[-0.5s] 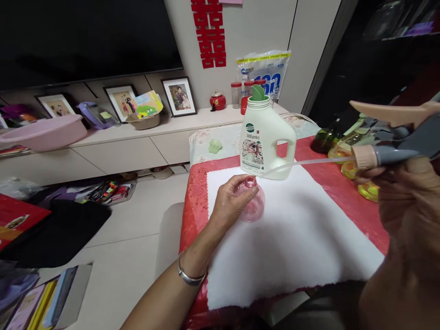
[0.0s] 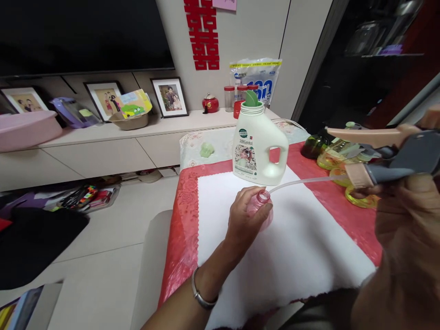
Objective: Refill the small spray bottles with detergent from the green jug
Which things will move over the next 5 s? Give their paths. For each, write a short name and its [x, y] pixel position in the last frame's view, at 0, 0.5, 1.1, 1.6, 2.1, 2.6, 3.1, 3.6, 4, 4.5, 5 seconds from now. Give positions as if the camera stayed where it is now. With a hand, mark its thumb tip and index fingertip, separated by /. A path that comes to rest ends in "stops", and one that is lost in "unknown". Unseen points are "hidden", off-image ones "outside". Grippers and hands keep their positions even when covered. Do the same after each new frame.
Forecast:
left hand: [269, 204]/[266, 191] [270, 204]/[267, 191] [268, 204]/[265, 190] [264, 200]/[262, 190] [263, 198]/[262, 191] [257, 199]/[259, 189] [258, 200]/[258, 188] [260, 200]/[259, 190] [260, 200]/[259, 193] [263, 200]/[259, 194] [259, 199]/[257, 190]

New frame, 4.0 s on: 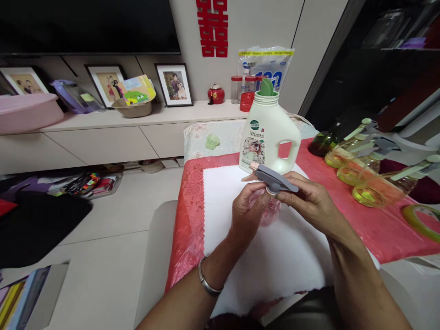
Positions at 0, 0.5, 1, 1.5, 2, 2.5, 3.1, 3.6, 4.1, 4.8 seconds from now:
grey and peach spray trigger head: [274, 180] [274, 180] [274, 178] [274, 178] [275, 178] [276, 178] [277, 177] [278, 179] [279, 181] [285, 182]

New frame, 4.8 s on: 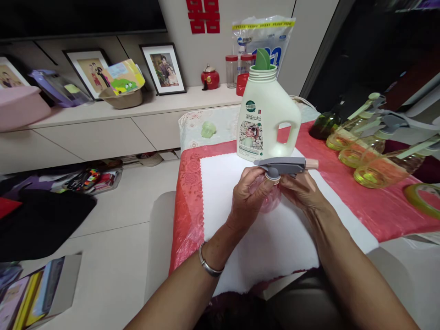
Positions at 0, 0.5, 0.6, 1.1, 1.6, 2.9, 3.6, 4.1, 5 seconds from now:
right hand: [276, 176]/[269, 170] [276, 181]/[269, 168] [276, 182]/[269, 165] [274, 183]/[264, 166] [273, 183]/[264, 166] [275, 179]/[273, 179] [270, 181]/[271, 172] stops

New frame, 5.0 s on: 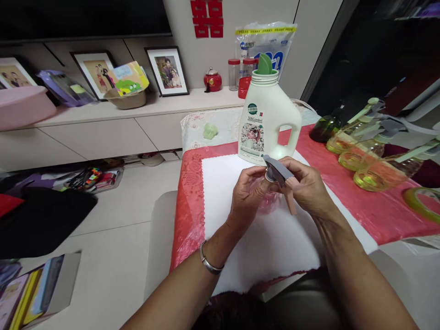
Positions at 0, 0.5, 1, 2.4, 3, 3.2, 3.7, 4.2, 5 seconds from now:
grey and peach spray trigger head: [278, 171] [281, 170] [283, 170] [291, 167] [291, 168] [290, 168] [289, 167] [289, 169] [299, 170]
small clear pink bottle: [267, 196] [267, 195] [268, 195] [265, 189] [264, 189] [262, 189] [265, 189] [264, 187] [263, 193]
left hand: [270, 179]/[265, 170] [271, 179]/[269, 170] [271, 180]/[269, 170] [278, 189]/[274, 167] [278, 189]/[272, 167] [277, 189]/[272, 167] [278, 189]/[273, 167] [280, 190]/[268, 167] [263, 181]/[266, 169]
right hand: [272, 179]/[270, 174] [274, 181]/[272, 180] [269, 188]/[275, 179] [277, 182]/[283, 182] [276, 182]/[278, 177] unknown

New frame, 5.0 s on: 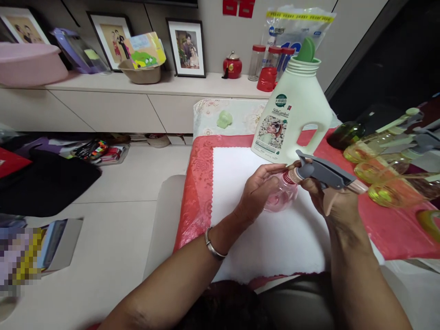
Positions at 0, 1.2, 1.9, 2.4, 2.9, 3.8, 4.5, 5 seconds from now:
grey and peach spray trigger head: [324, 173] [315, 170] [306, 170] [305, 169] [304, 168] [301, 168] [302, 163] [304, 165]
left hand: [284, 179]/[286, 168] [298, 190]/[288, 174] [297, 187]/[291, 171] [301, 187]/[292, 172] [297, 188]/[292, 169] [295, 187]/[290, 173] [293, 186]/[288, 173] [293, 182]/[289, 174]
right hand: [298, 178]/[298, 164] [294, 182]/[301, 183] [291, 179]/[300, 177] [294, 186]/[295, 176] [288, 189]/[296, 172] [292, 183]/[290, 164] [282, 184]/[293, 172] [292, 185]/[289, 164]

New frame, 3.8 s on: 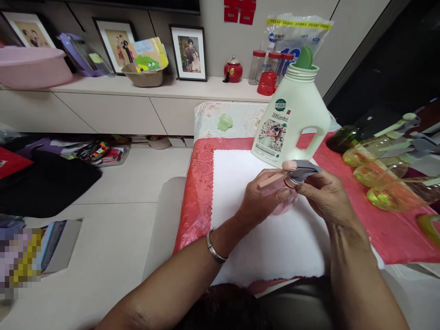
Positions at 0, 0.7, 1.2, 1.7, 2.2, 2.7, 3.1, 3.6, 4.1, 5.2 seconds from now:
grey and peach spray trigger head: [300, 171] [301, 166] [303, 168] [302, 167] [301, 166] [302, 164] [305, 164] [305, 165] hidden [306, 162]
left hand: [294, 190]/[289, 176] [292, 189]/[288, 176] [293, 185]/[288, 177] [293, 185]/[286, 177] [293, 185]/[285, 175] [291, 186]/[288, 178] [291, 186]/[289, 179] [290, 184]/[288, 177] [290, 184]/[290, 176] [297, 200]/[277, 171]
right hand: [292, 186]/[289, 167] [282, 187]/[293, 175] [292, 188]/[288, 167] unknown

